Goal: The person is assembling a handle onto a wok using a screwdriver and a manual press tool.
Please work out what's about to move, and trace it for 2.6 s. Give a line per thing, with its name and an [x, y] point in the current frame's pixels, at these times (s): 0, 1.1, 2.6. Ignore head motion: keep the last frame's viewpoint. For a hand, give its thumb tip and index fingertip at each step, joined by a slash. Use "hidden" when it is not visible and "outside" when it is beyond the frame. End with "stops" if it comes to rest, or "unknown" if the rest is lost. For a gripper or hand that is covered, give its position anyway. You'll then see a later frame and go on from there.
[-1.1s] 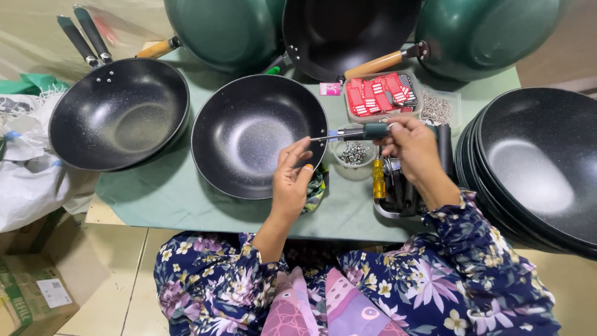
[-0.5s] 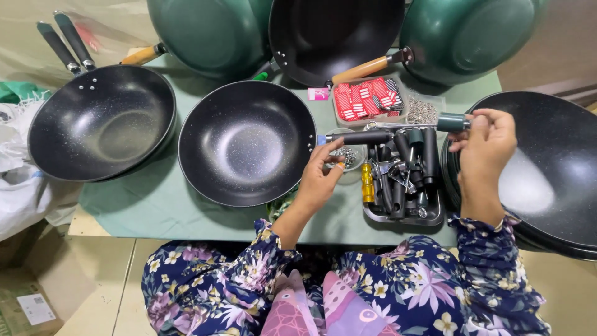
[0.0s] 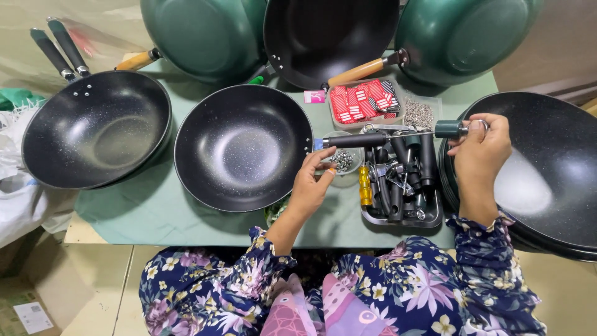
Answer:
green handle end cap with long metal bolt: [445, 130] [395, 137] [388, 141]
left hand: [331, 170]/[336, 149] [329, 152]/[327, 138] [327, 151]/[326, 135]
right hand: [480, 123]/[473, 119] [423, 130]/[416, 127] [387, 153]/[393, 134]

